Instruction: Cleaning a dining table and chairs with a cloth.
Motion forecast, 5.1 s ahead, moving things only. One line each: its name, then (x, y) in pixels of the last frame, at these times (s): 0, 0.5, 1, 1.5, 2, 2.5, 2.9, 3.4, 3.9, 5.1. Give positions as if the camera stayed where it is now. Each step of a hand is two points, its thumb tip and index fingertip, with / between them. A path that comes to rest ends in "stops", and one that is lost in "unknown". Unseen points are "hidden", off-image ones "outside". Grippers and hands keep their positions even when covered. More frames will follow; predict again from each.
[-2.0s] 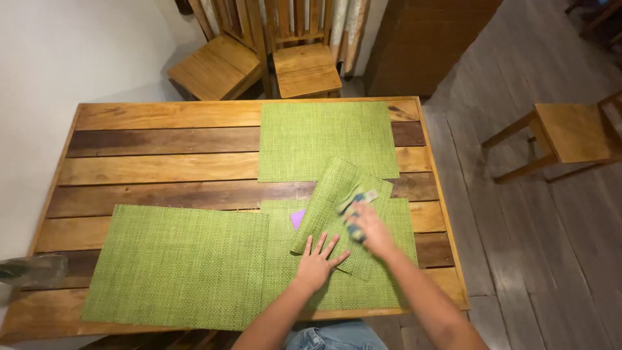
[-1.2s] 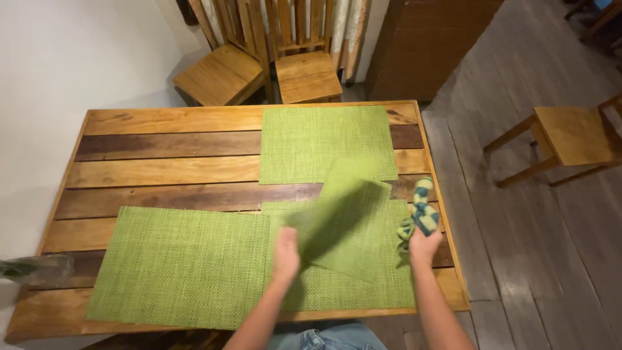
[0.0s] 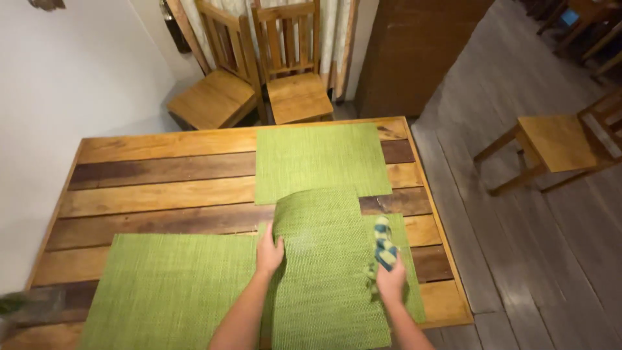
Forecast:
green and blue striped cloth: (383, 249) (319, 209) (343, 185) (360, 198) (374, 220) (388, 226) (390, 230) stops
green woven placemat: (326, 270) (317, 253) (312, 244) (318, 247) (292, 235) (206, 187) (202, 188) (181, 176) (179, 171) (184, 168)
left hand: (281, 236)/(274, 218) (287, 235)/(265, 208) (287, 239)/(263, 211) (283, 239)/(270, 221) (244, 223)/(236, 213) (170, 205)/(148, 225) (258, 223)/(241, 200) (239, 203)/(219, 184) (238, 200)/(219, 180) (259, 199)/(234, 175)
right hand: (382, 260)/(387, 250) (317, 239)/(310, 213) (322, 207)/(328, 185) (347, 222)/(348, 201) (368, 244)/(365, 227) (378, 250)/(377, 228) (368, 249)/(377, 227) stops

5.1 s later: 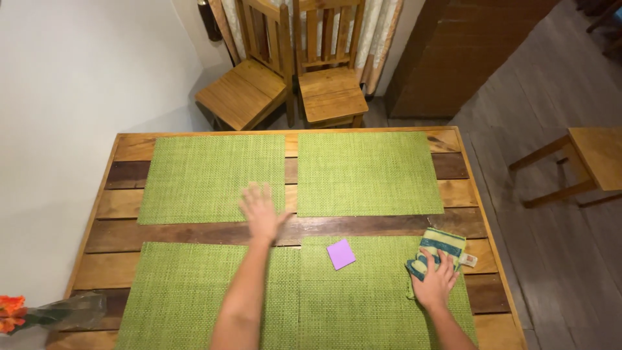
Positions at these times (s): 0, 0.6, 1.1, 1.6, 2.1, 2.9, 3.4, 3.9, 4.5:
green woven placemat: (214, 179) (214, 179) (214, 179) (214, 179) (210, 171) (206, 177) (204, 175) stops
left hand: (292, 211)/(265, 185) (360, 231)/(358, 208) (363, 229)/(360, 207) (334, 213)/(316, 189) (272, 207)/(264, 192) (273, 209)/(262, 193) (272, 206)/(261, 191) stops

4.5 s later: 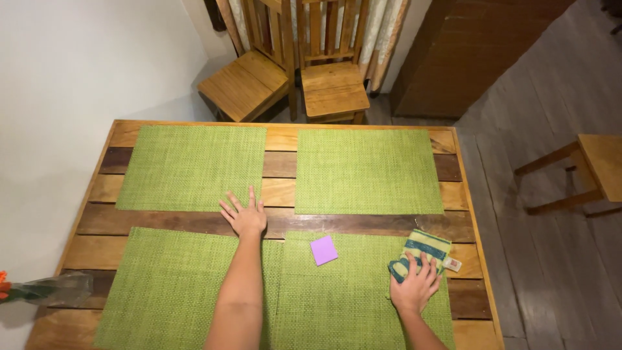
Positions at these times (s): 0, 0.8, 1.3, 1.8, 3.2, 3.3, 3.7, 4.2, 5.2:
green and blue striped cloth: (422, 254) (418, 255) (417, 256) (417, 256) (411, 275) (409, 279) (407, 298) (405, 297) (306, 318)
green woven placemat: (194, 168) (177, 168) stops
green woven placemat: (367, 171) (363, 174) (361, 174) (351, 169) stops
green woven placemat: (363, 295) (363, 295) (363, 295) (364, 303) (357, 318) (354, 320) (354, 325) (351, 319) (340, 312)
green woven placemat: (191, 294) (191, 294) (191, 294) (191, 294) (191, 294) (191, 294) (191, 294) (191, 294) (157, 296)
left hand: (261, 201)/(250, 186) (337, 224)/(345, 209) (314, 221)/(339, 208) (333, 246)/(331, 223) (314, 324)/(292, 291) outside/(308, 308) outside/(324, 348) outside/(316, 342) (192, 323)/(167, 297)
right hand: (392, 269)/(409, 252) (388, 272)/(405, 253) (387, 275)/(405, 255) (386, 273)/(402, 253) (395, 306)/(410, 283) (394, 311)/(411, 289) (388, 331)/(411, 312) (388, 328)/(409, 310) outside/(303, 334)

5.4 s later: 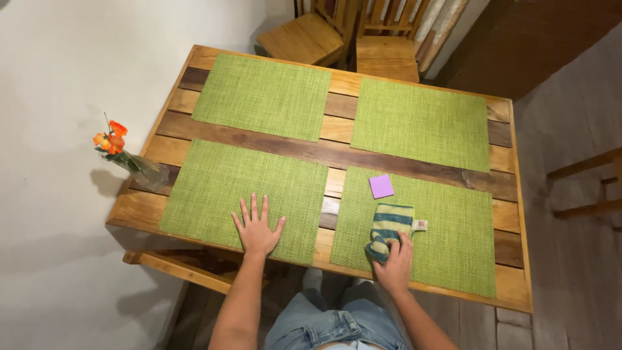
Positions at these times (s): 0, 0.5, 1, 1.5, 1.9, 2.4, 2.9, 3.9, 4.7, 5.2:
green and blue striped cloth: (391, 230) (393, 230) (362, 224) (364, 227) (367, 228) (367, 224) (366, 224) (364, 221) (368, 220) (478, 218)
glass vase with orange flowers: (137, 165) (137, 165) (137, 165) (137, 165) (137, 165) (147, 166) (302, 129) (347, 148) stops
left hand: (284, 218)/(265, 194) (278, 217)/(259, 193) (277, 216)/(258, 193) (277, 214)/(258, 191) (242, 202)/(218, 188) (140, 142)/(114, 144) (285, 101)/(287, 95) (272, 187)/(250, 172) (272, 187)/(252, 172) (342, 211)/(332, 189)
right hand: (374, 255)/(389, 241) (375, 252)/(392, 241) (350, 251)/(361, 237) (352, 255)/(363, 239) (356, 257)/(366, 240) (357, 253)/(367, 235) (357, 256)/(366, 234) (357, 252)/(365, 232) (362, 249)/(369, 231) (472, 229)/(488, 222)

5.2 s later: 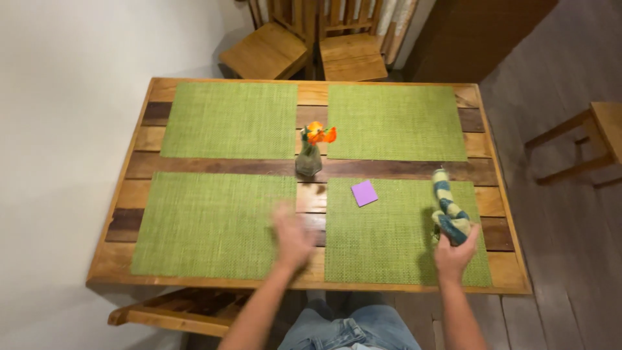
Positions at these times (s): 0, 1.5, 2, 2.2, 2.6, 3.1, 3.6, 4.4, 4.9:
green and blue striped cloth: (449, 212) (480, 150) (471, 101) (464, 90) (463, 86) (481, 135) (508, 224) (519, 224) (523, 213)
left hand: (315, 228)/(301, 207) (392, 236)/(392, 209) (482, 151)/(471, 128) (474, 160)/(466, 135) (475, 156)/(467, 132) (480, 150)/(470, 129) (480, 164)/(473, 139) (482, 235)/(473, 210) (538, 232)/(532, 207)
right hand: (445, 224)/(459, 213) (481, 143)/(500, 134) (471, 95)/(486, 85) (466, 85)/(480, 75) (465, 79)/(476, 71) (483, 127)/(495, 121) (512, 217)/(528, 206) (499, 225)/(526, 203) (547, 265)/(554, 241)

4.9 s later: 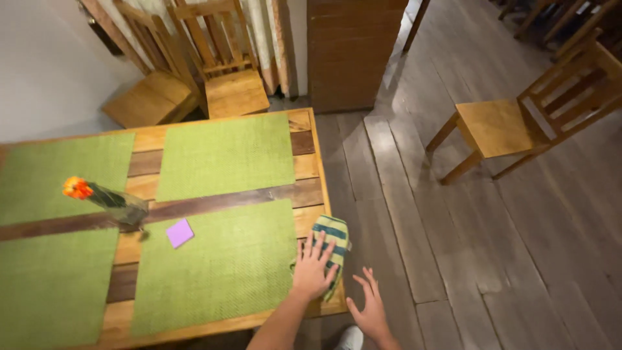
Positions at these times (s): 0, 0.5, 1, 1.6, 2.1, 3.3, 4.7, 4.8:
green and blue striped cloth: (326, 248) (329, 232) (325, 203) (323, 140) (332, 149) (343, 144) (320, 214) (315, 232)
green woven placemat: (227, 156) (227, 156) (227, 156) (227, 156) (243, 139) (261, 139) (264, 144) (264, 144)
green woven placemat: (218, 266) (218, 266) (239, 259) (247, 244) (247, 254) stops
left hand: (338, 267)/(334, 241) (331, 250)/(321, 232) (292, 222)/(270, 213) (305, 213)/(281, 203) (305, 134)/(279, 126) (316, 167)/(294, 151) (293, 276)/(270, 276) (284, 306)/(263, 307)
right hand: (347, 300)/(354, 275) (323, 244)/(328, 226) (310, 208)/(327, 182) (313, 138)/(326, 120) (332, 148)/(336, 130) (345, 134)/(339, 123) (324, 195)/(313, 188) (318, 212)/(307, 207)

